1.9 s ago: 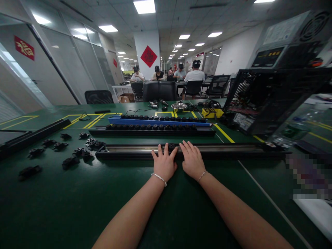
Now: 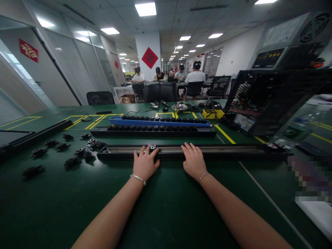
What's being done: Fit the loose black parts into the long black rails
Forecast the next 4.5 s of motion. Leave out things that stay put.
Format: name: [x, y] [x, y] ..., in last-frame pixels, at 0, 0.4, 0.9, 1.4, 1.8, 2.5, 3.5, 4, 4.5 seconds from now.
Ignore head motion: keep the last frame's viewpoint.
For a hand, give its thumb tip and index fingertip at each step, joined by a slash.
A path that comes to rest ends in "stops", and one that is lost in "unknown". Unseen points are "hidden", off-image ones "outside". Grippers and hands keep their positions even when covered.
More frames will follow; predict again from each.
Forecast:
small black finned plastic part: [153, 147] [147, 147] [138, 147] [129, 148] [124, 148] [119, 148] [105, 148] [100, 147] [82, 153]
left hand: [159, 160]/[158, 148] [153, 160]/[152, 148] [144, 159]/[143, 148] [136, 156]/[134, 149] [130, 153]/[129, 148] [125, 152]/[124, 147] [109, 150]/[110, 147] [104, 149]/[105, 147] [91, 153]/[89, 153]

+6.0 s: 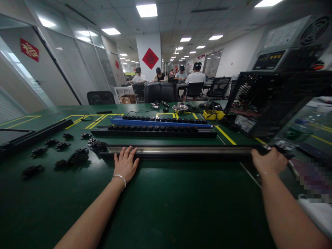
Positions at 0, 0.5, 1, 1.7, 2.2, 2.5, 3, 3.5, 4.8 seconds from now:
small black finned plastic part: hidden hidden hidden [249, 149] [241, 148] [240, 148] [234, 149] [229, 148] [219, 148]

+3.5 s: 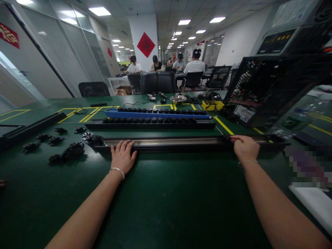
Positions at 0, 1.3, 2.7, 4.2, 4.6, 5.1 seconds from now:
small black finned plastic part: [227, 138] [218, 139] [200, 139] [186, 139] [182, 140] [179, 140]
right hand: [238, 141]/[230, 138] [227, 140]/[220, 139] [210, 141]/[203, 139] [197, 147]/[190, 136] [195, 149]/[187, 136] [193, 151]/[186, 138]

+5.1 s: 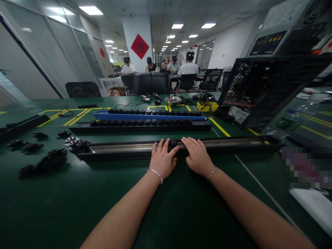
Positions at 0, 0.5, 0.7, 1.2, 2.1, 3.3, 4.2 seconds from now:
small black finned plastic part: [174, 143] [172, 143] [171, 143] [166, 142] [156, 143] [139, 145] [126, 145]
left hand: [175, 158]/[179, 146] [174, 157]/[179, 145] [173, 157]/[176, 144] [172, 157]/[172, 143] [168, 151]/[162, 142] [150, 153]/[146, 143] [134, 150]/[133, 144]
right hand: [189, 155]/[181, 141] [188, 154]/[182, 142] [188, 154]/[182, 142] [188, 154]/[182, 142] [182, 153]/[183, 148] [179, 153]/[184, 149] [179, 153]/[184, 149]

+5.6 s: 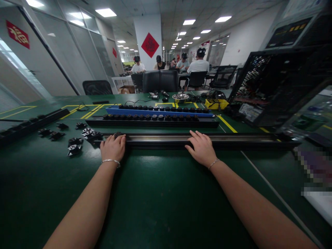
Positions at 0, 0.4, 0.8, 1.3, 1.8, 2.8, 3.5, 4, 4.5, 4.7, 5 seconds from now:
small black finned plastic part: [118, 136] [115, 135] [110, 136] [107, 135] [103, 135] [95, 135] [85, 139] [76, 142] stops
left hand: [124, 138]/[125, 136] [121, 137]/[120, 137] [117, 136]/[116, 135] [112, 136]/[110, 136] [109, 136]/[107, 136] [99, 137]/[101, 135] unknown

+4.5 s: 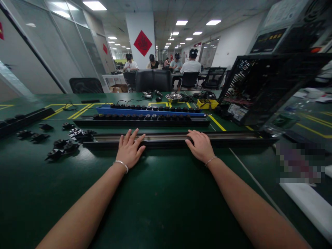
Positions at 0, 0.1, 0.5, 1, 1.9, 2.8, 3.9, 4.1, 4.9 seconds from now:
small black finned plastic part: [265, 134] [265, 134] [265, 134] [265, 133] [262, 134] [258, 134] [249, 135] [246, 134] [243, 133]
left hand: [142, 147]/[143, 135] [140, 148]/[138, 136] [139, 148]/[136, 138] stops
right hand: [188, 140]/[187, 136] [203, 135]/[203, 131] [249, 133]/[269, 126] [252, 134]/[268, 132] [252, 134]/[262, 134] [249, 135]/[258, 136] [241, 135]/[249, 136] [238, 134]/[246, 135] [236, 135]/[244, 135]

